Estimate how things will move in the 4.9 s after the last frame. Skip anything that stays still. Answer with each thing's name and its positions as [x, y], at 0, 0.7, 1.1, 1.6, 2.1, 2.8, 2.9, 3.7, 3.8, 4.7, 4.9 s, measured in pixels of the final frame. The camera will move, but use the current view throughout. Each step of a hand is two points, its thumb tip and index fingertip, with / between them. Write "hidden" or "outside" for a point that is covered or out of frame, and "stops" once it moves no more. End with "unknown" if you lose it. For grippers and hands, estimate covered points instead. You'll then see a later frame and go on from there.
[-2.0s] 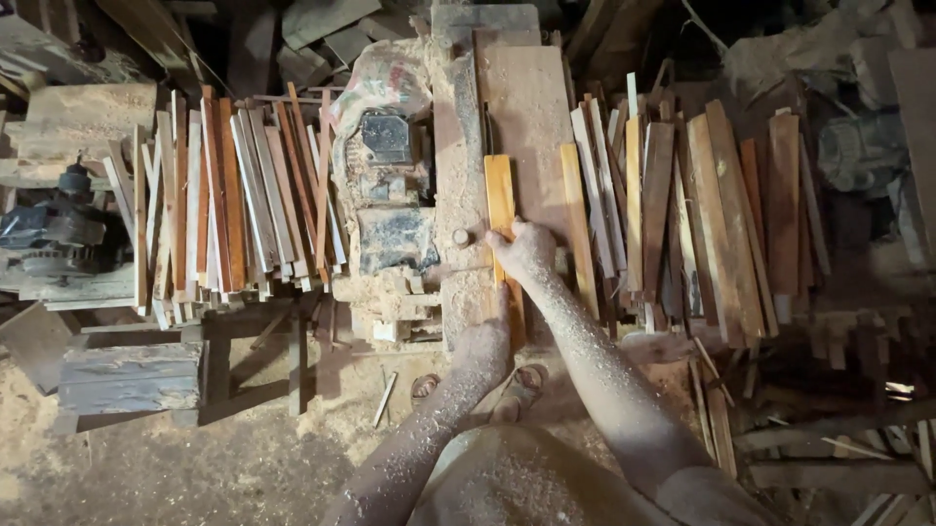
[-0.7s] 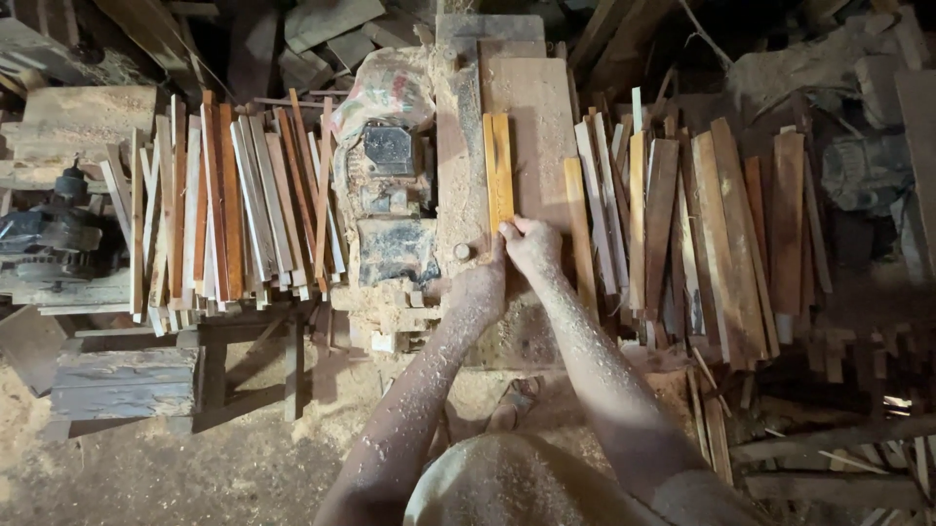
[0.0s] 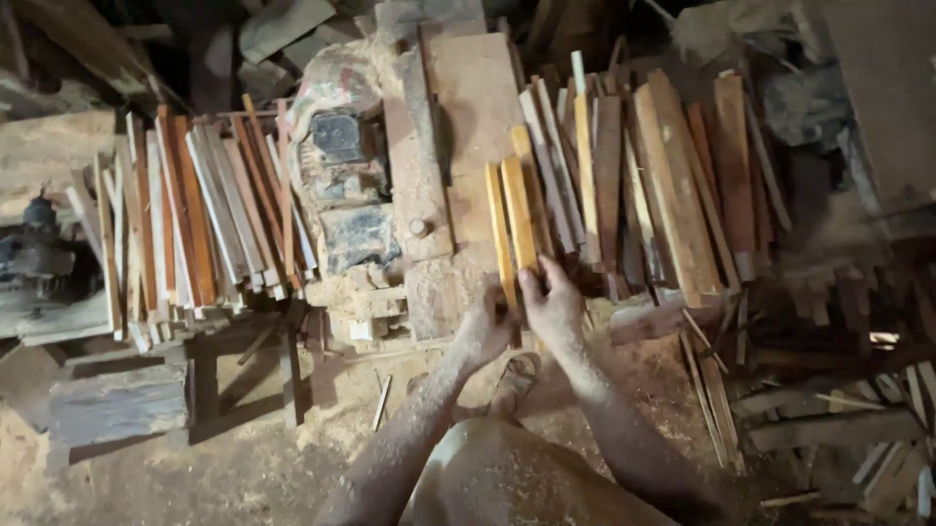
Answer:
yellow wooden strip with dark side: [502, 245] [482, 250] [470, 260] [459, 254] [456, 240] [450, 199] [448, 190] [441, 155] [440, 153] [472, 262] [460, 261]
left hand: [534, 314]/[523, 294] [507, 333]/[501, 315] [493, 351]/[482, 328] [500, 353]/[457, 309] [472, 360]/[464, 297] [468, 318]/[463, 267] [469, 308]/[464, 258] [467, 267]/[452, 219] [454, 277]/[454, 231] [500, 341]/[479, 313] [502, 351]/[479, 319]
right hand: [519, 272]/[537, 258] [496, 269]/[503, 259] [449, 279]/[470, 259] [442, 268]/[463, 260] [443, 253]/[461, 253] [440, 218]/[457, 213] [438, 217]/[453, 209] [459, 210]/[462, 207] [458, 214]/[462, 211] [467, 253]/[477, 252] [451, 259]/[463, 252]

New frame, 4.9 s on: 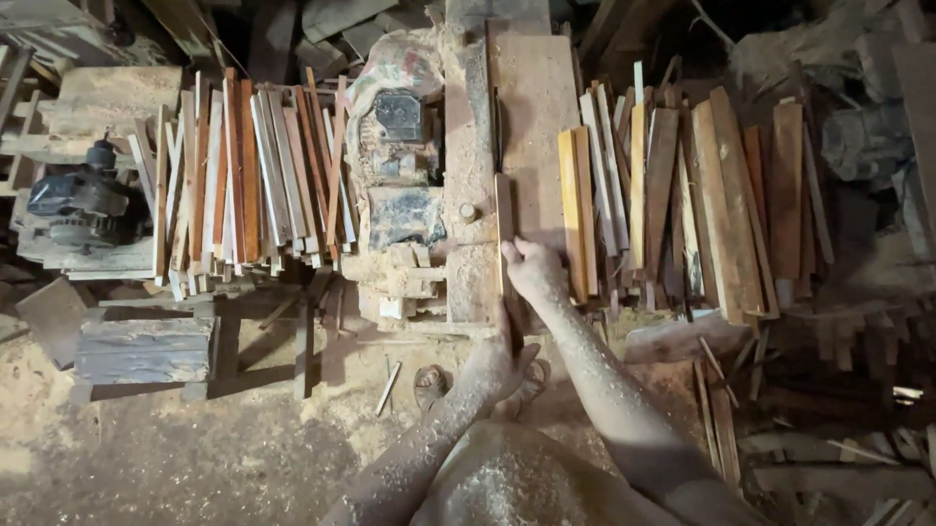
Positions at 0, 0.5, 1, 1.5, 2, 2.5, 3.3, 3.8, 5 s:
yellow wooden strip with dark side: [506, 251] [507, 231] [506, 205] [502, 180] [502, 161] [500, 148] [506, 202] [561, 195] [308, 174]
yellow wooden strip: [572, 215] [572, 215] [572, 215] [572, 215] [572, 215] [572, 215] [572, 215] [572, 215] [331, 171]
tan wooden strip: [588, 210] [588, 210] [588, 210] [588, 210] [588, 210] [588, 210] [588, 210] [588, 210] [342, 170]
left hand: [536, 345]/[517, 310] [518, 348]/[508, 300] [520, 323]/[510, 259] [526, 300]/[507, 239] [512, 276]/[510, 234] [524, 261]/[504, 204] [517, 311]/[506, 263] [593, 286]/[565, 267] [343, 258]/[325, 235]
right hand: [497, 248]/[508, 243] [504, 221]/[513, 219] [501, 201]/[509, 201] [507, 227]/[516, 227] [507, 209]/[513, 209] [506, 196]/[512, 197] [506, 250]/[517, 258] [601, 231]/[619, 222] [357, 259]/[364, 250]

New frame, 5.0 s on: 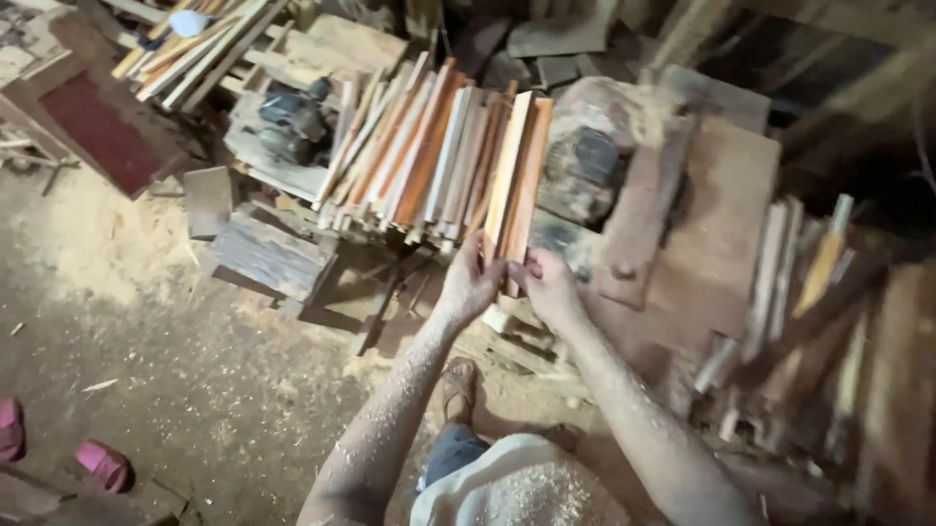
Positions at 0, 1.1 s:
left hand: [504, 261]/[494, 233] [512, 246]/[515, 238]

